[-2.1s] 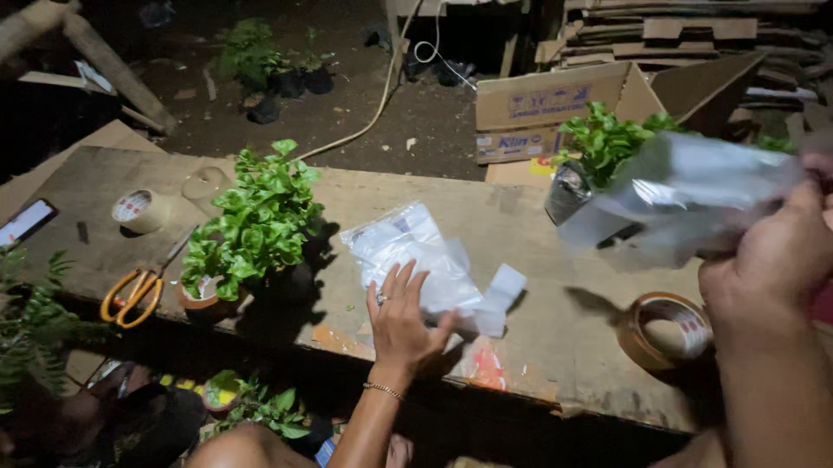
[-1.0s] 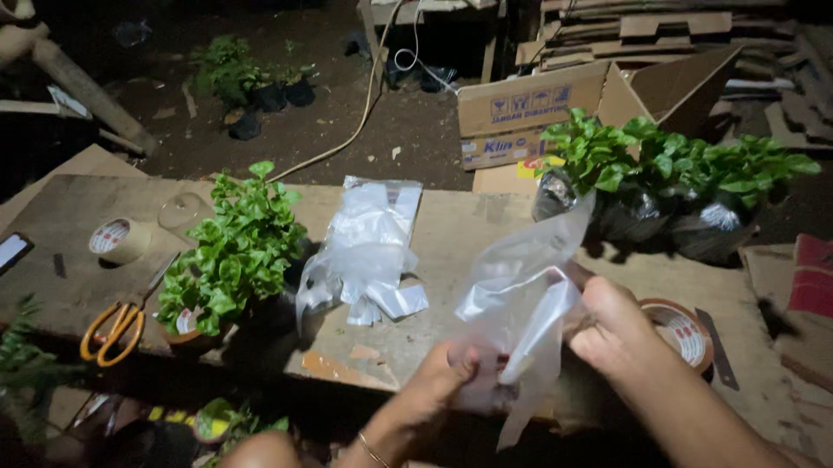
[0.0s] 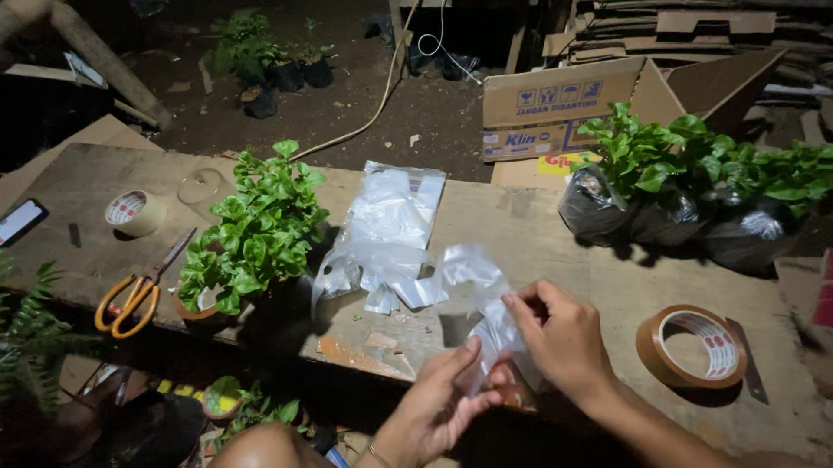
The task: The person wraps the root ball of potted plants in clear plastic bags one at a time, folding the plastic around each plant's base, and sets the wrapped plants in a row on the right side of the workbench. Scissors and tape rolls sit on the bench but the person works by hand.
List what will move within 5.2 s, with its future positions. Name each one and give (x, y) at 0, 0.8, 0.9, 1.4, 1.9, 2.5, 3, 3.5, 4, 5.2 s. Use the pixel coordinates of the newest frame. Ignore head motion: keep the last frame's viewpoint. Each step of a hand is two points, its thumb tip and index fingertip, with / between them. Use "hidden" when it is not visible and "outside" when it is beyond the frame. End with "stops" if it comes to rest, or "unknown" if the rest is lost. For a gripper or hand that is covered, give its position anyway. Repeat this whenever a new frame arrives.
clear plastic bag: (484, 312) (470, 339) (468, 337) (465, 348) (443, 330) (485, 354) (536, 271) (513, 300) (510, 331) (460, 382)
left hand: (467, 336)/(494, 347) (469, 332)/(472, 327) (455, 339)/(459, 317) (457, 338)/(464, 325) (359, 318)/(367, 324) (432, 350)/(433, 324) (470, 328)/(452, 304) (470, 306)/(439, 281) (419, 306)/(428, 295) (425, 356)/(413, 332)
right hand: (508, 301)/(520, 302) (482, 328)/(488, 333) (491, 319)/(499, 325) (480, 327)/(492, 338) (520, 316)/(518, 310) (542, 318)/(533, 299) (559, 307)/(548, 262) (557, 287)/(587, 248) (591, 276)/(569, 271) (459, 343)/(446, 322)

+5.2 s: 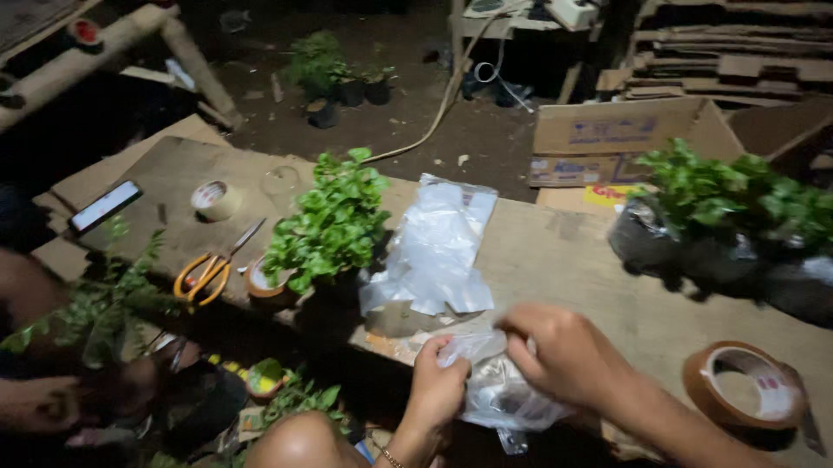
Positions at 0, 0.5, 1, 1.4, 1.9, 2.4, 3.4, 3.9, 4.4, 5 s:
clear plastic bag: (501, 383) (437, 415) (433, 419) (526, 332) (543, 341) (520, 328) (525, 337) (536, 340) (557, 351) (556, 326)
leafy plant in black pot: (323, 247) (316, 251) (295, 237) (500, 113) (619, 247) (577, 271) (584, 285) (578, 301) (578, 303) (573, 290)
left hand: (466, 358)/(455, 335) (398, 427)/(385, 398) (393, 421)/(381, 391) (471, 325)/(462, 299) (513, 308)/(531, 297) (502, 307)/(511, 293) (512, 317)/(518, 300) (505, 311)/(499, 300) (514, 321)/(525, 312) (513, 263)/(523, 268)
right hand: (507, 343)/(497, 322) (324, 293)/(342, 268) (321, 284)/(325, 268) (483, 200)/(489, 158) (573, 268)/(571, 264) (546, 309)/(558, 300) (556, 330)/(571, 325) (611, 356)/(595, 332) (606, 302)/(591, 300) (611, 271)/(593, 281)

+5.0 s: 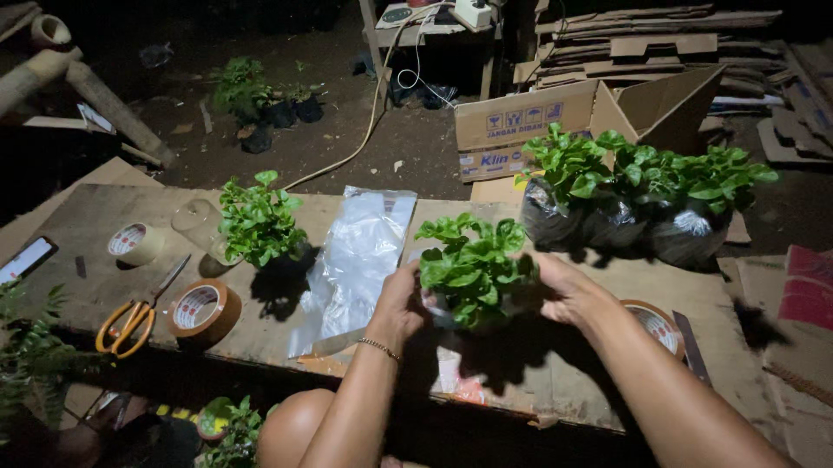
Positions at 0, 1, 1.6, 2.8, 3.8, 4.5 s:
clear plastic bag: (471, 309) (469, 311) (455, 308) (460, 315) (453, 317) (475, 318)
left hand: (427, 257)/(437, 260) (427, 269)/(436, 268) (397, 264)/(397, 255) (411, 283)/(411, 245) (438, 316)/(419, 277) (425, 282)/(424, 270)
right hand: (508, 250)/(495, 262) (511, 251)/(503, 253) (527, 266)/(518, 258) (531, 266)/(521, 247) (540, 297)/(545, 289) (521, 292)/(515, 273)

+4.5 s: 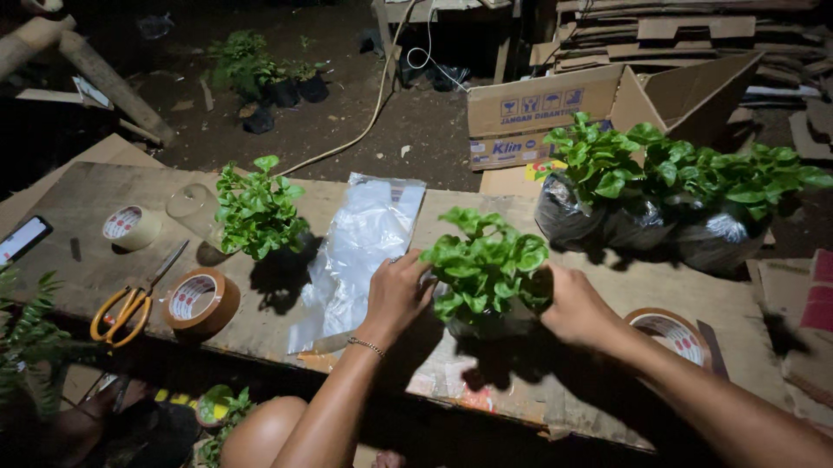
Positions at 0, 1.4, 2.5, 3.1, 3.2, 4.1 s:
clear plastic bag: (484, 322) (487, 330) (484, 343) (473, 311) (476, 308) (460, 315)
leafy plant in black pot: (487, 273) (500, 280) (490, 279) (472, 263) (471, 257) (458, 261)
left hand: (432, 283)/(431, 270) (450, 311)/(435, 303) (494, 333)/(487, 352) (435, 297)/(428, 290) (422, 296)/(421, 274) (462, 315)/(451, 290)
right hand: (535, 297)/(529, 276) (531, 279)/(529, 285) (493, 233)/(471, 248) (513, 264)/(502, 268) (508, 273)/(500, 275) (474, 327)/(474, 315)

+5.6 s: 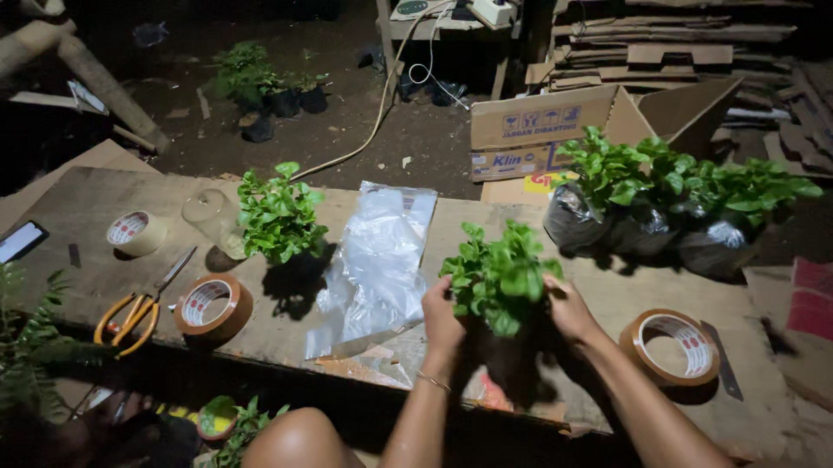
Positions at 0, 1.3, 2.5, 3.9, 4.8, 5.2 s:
clear plastic bag: (501, 331) (465, 338) (515, 317) (507, 310) (509, 310) (506, 319)
leafy plant in black pot: (501, 279) (486, 291) (512, 266) (508, 258) (503, 263) (502, 263)
left hand: (475, 286)/(472, 277) (449, 300)/(456, 281) (491, 297)/(489, 280) (500, 310)/(496, 294) (500, 299)/(499, 303) (485, 291)/(491, 300)
right hand: (530, 275)/(520, 285) (522, 287)/(513, 289) (528, 306)/(523, 300) (523, 292)/(513, 298) (519, 297)/(509, 289) (526, 316)/(512, 297)

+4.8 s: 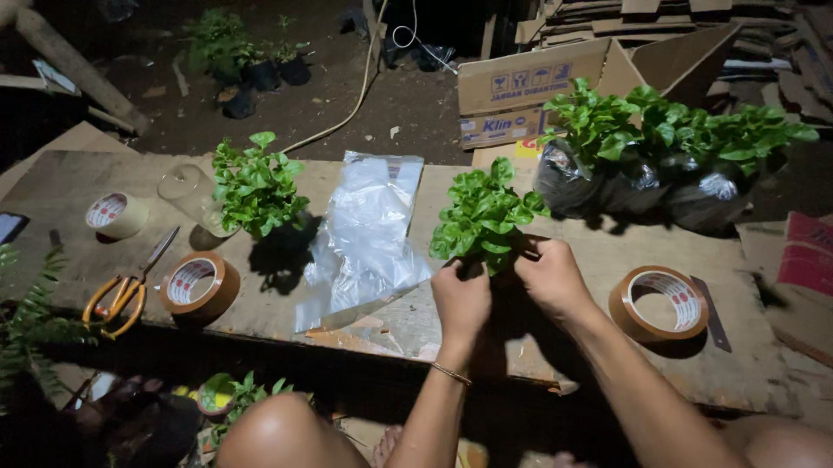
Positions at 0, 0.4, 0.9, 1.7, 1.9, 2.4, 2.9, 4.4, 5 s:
clear plastic bag: (495, 270) (493, 279) (492, 268) (489, 255) (488, 260) (489, 259) (491, 261) (494, 187) (495, 190)
leafy plant in black pot: (488, 224) (489, 223) (494, 214) (487, 204) (494, 206) (493, 207) (489, 210) (505, 146) (500, 149)
clear plastic bag: hidden hidden hidden hidden hidden hidden hidden (367, 212) (377, 258)
left hand: (485, 259)/(485, 264) (470, 253)/(476, 261) (483, 236)/(486, 239) (473, 222)/(477, 232) (482, 223)/(484, 225) (476, 222)/(481, 228) (478, 250)/(470, 235) (426, 191)/(415, 180) (365, 282)/(356, 281)
right hand: (505, 257)/(495, 250) (511, 275)/(497, 257) (521, 272)/(522, 271) (513, 250)/(506, 230) (511, 256)/(509, 243) (508, 262)/(504, 251) (512, 256)/(504, 244) (527, 175)/(528, 185) (455, 245)/(457, 230)

